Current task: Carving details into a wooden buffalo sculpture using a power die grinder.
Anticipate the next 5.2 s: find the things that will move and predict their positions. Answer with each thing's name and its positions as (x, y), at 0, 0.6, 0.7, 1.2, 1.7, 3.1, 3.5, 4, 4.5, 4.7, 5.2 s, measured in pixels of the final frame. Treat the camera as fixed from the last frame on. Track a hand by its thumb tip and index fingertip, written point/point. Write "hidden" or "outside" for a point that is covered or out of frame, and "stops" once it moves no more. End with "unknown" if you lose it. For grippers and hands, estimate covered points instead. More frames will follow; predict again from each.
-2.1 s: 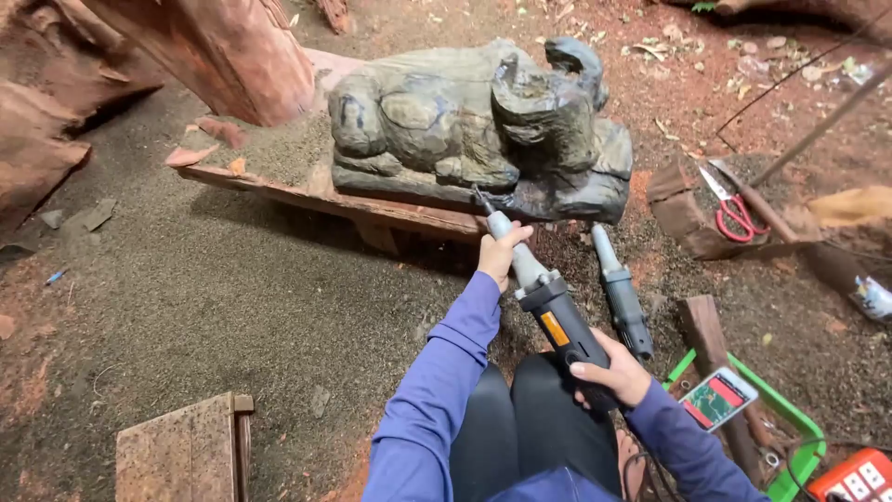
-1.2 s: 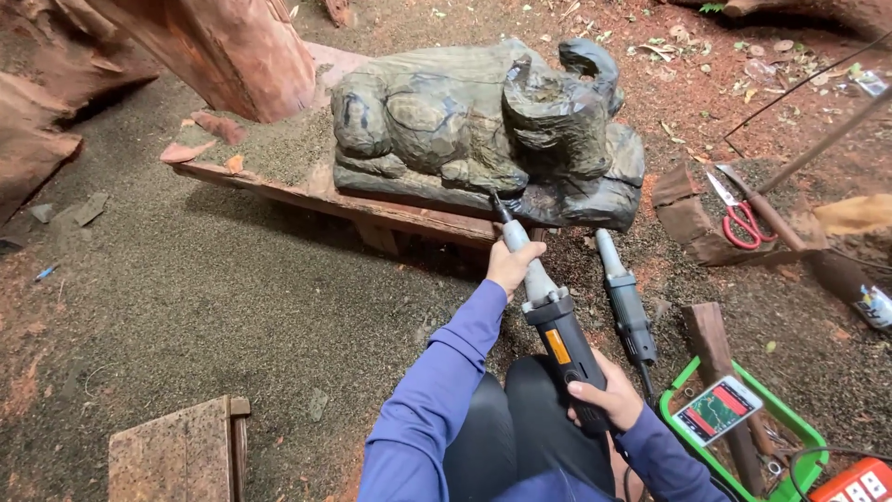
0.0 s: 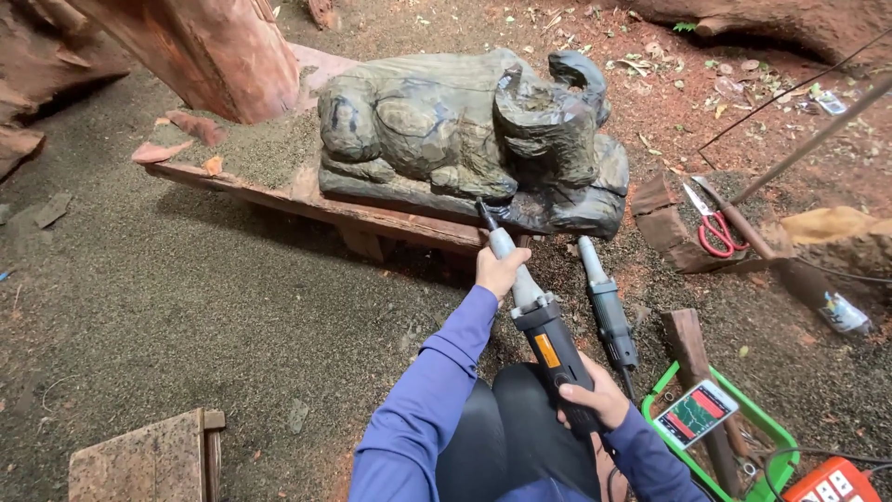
black and silver die grinder with orange label: (538, 317) (543, 316) (540, 313) (541, 309) (532, 298) (517, 318) stops
left hand: (523, 252)/(519, 256) (527, 252)/(507, 241) (524, 252)/(510, 247) (519, 248)/(515, 247) (535, 237)/(504, 235) (530, 261)/(514, 257) stops
right hand: (565, 393)/(554, 350) (569, 391)/(557, 353) (569, 388)/(557, 347) (576, 382)/(564, 342) (539, 357)/(540, 333) (511, 361)/(518, 363) stops

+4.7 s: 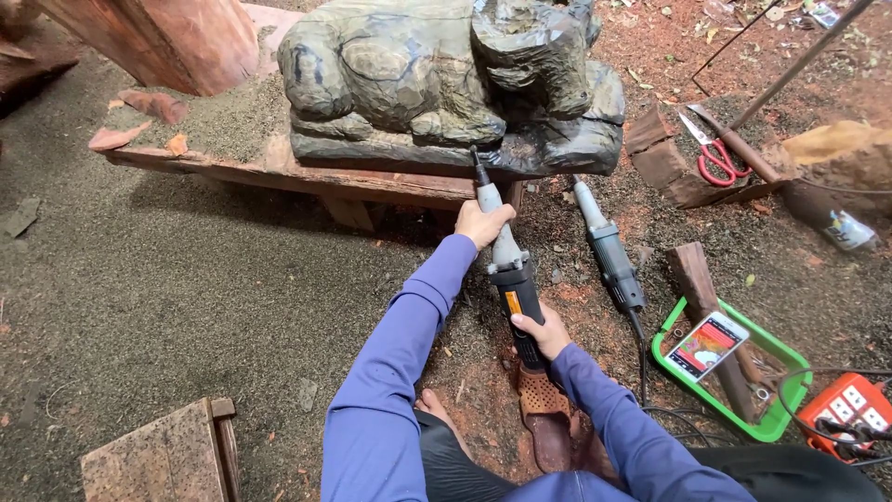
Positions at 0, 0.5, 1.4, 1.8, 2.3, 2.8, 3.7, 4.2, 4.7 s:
black and silver die grinder with orange label: (511, 275) (514, 276) (524, 270) (531, 266) (527, 262) (535, 213) (533, 208) (527, 200) (524, 197)
left hand: (517, 216)/(503, 215) (518, 218)/(503, 217) (530, 211)/(515, 210) (542, 208)/(522, 202) (537, 199)/(521, 200) (513, 139)/(505, 147) (511, 137)/(511, 144) (505, 127)/(503, 134) (502, 121)/(498, 129)
right hand: (509, 317)/(519, 319) (507, 318)/(517, 320) (514, 317)/(528, 313) (518, 312)/(530, 312) (522, 307)/(533, 308) (571, 304)/(577, 217) (564, 307)/(570, 219) (559, 297)/(564, 213) (551, 297)/(559, 209)

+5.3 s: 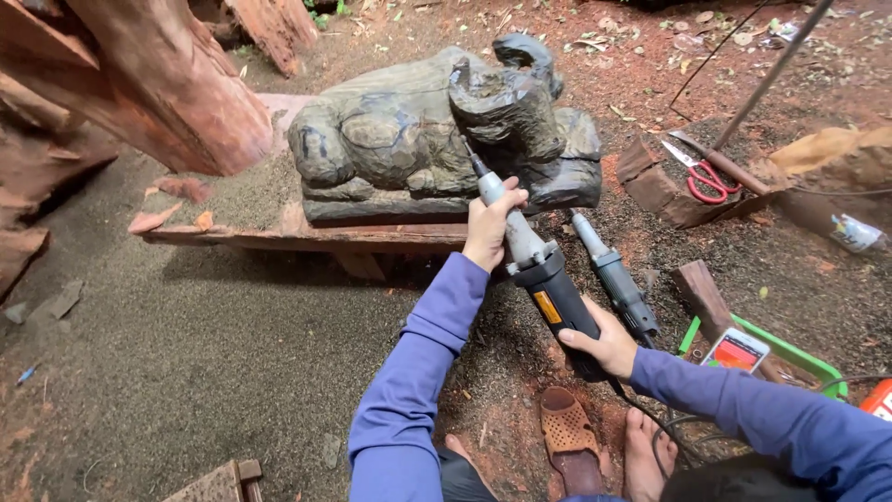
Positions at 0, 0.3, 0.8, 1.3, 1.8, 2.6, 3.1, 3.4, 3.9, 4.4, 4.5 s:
black and silver die grinder with orange label: (538, 266) (551, 256) (550, 255) (557, 261) (554, 263) (552, 259) (550, 259) (553, 263) stops
left hand: (522, 195)/(515, 182) (546, 181)/(536, 182) (550, 181)/(533, 186) (561, 188)/(529, 179) (558, 193)/(534, 188) (552, 189)/(534, 192) (548, 187)/(532, 183) (555, 194)/(530, 190) (556, 200)/(531, 195) stops

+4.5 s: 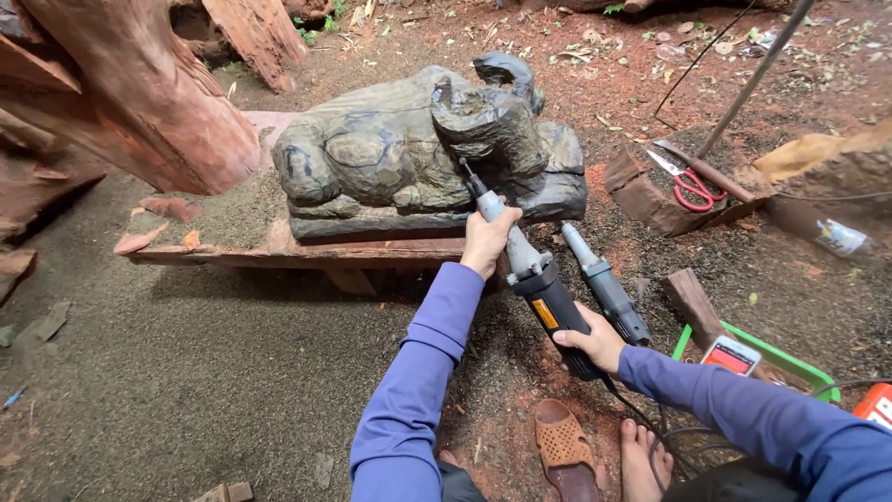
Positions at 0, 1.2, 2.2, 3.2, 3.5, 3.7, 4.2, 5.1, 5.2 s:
black and silver die grinder with orange label: (535, 278) (541, 281) (543, 280) (523, 263) (525, 267) (522, 265) (537, 269) (493, 329) (493, 328)
left hand: (526, 212)/(507, 204) (530, 212)/(500, 204) (530, 212)/(500, 204) (509, 194)/(498, 199) (518, 196)/(506, 205) (511, 197)/(500, 205) (532, 200)/(513, 201) (458, 268)/(453, 276) (459, 265)/(456, 273)
right hand: (552, 335)/(551, 315) (552, 339)/(552, 319) (558, 336)/(557, 321) (534, 328)/(540, 314) (538, 326)/(541, 313) (538, 325)/(541, 310) (548, 327)/(550, 313) (539, 373)/(524, 362) (540, 373)/(526, 362)

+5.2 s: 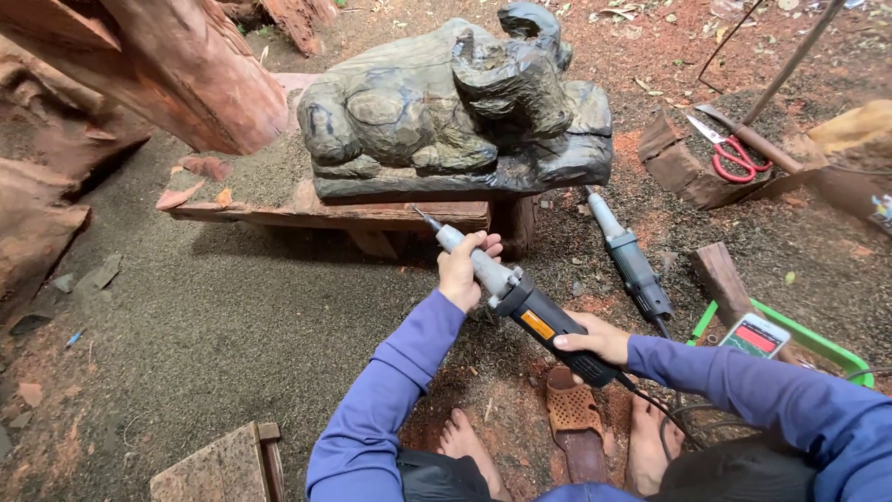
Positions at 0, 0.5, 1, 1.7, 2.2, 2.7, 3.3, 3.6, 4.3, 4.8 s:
black and silver die grinder with orange label: (513, 296) (557, 265) (561, 247) (558, 251) (536, 254) (506, 272) (543, 270) (533, 271) stops
left hand: (483, 232)/(478, 240) (544, 193)/(543, 200) (557, 183)/(546, 191) (553, 190)/(552, 197) (522, 185)/(520, 188) (484, 202)/(482, 205) (540, 200)/(528, 213) (518, 208)/(510, 215) (501, 207)/(491, 213) (516, 214)/(505, 221)
right hand: (558, 343)/(545, 332) (587, 315)/(580, 315) (594, 300)/(582, 312) (586, 301)/(577, 310) (560, 305)/(558, 302) (541, 321)/(536, 320) (562, 318)/(558, 319) (556, 319)/(555, 319) (553, 317)/(556, 314) (547, 324)/(552, 322)

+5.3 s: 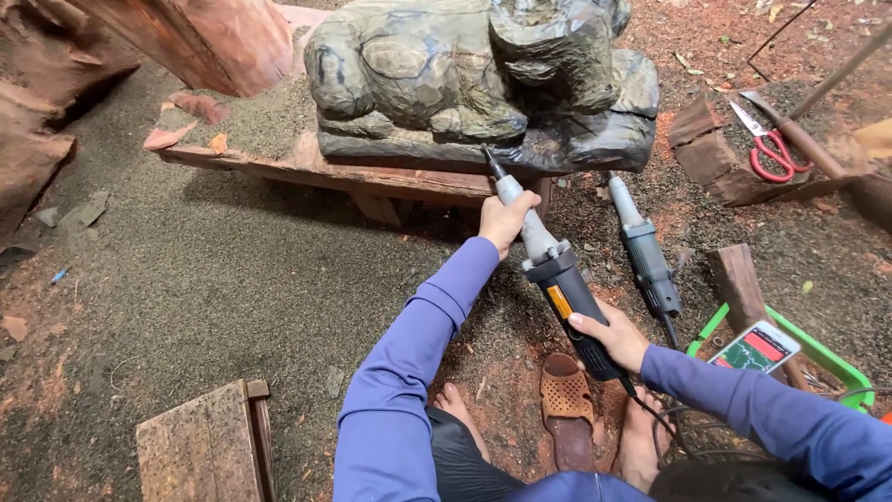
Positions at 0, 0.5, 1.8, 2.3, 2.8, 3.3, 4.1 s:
black and silver die grinder with orange label: (551, 265) (557, 268) (569, 263) (565, 269) (563, 275) (578, 265) (581, 263)
left hand: (543, 199)/(529, 205) (549, 205)/(532, 208) (565, 198)/(532, 194) (562, 204)/(536, 199) (557, 211)/(525, 195) (570, 202)/(531, 191) (574, 198)/(534, 191)
right hand: (568, 317)/(572, 317) (576, 319)/(577, 318) (586, 314)/(579, 318) (580, 322)/(575, 325) (579, 324)/(578, 328) (598, 320)/(595, 321) (605, 315)/(597, 318)

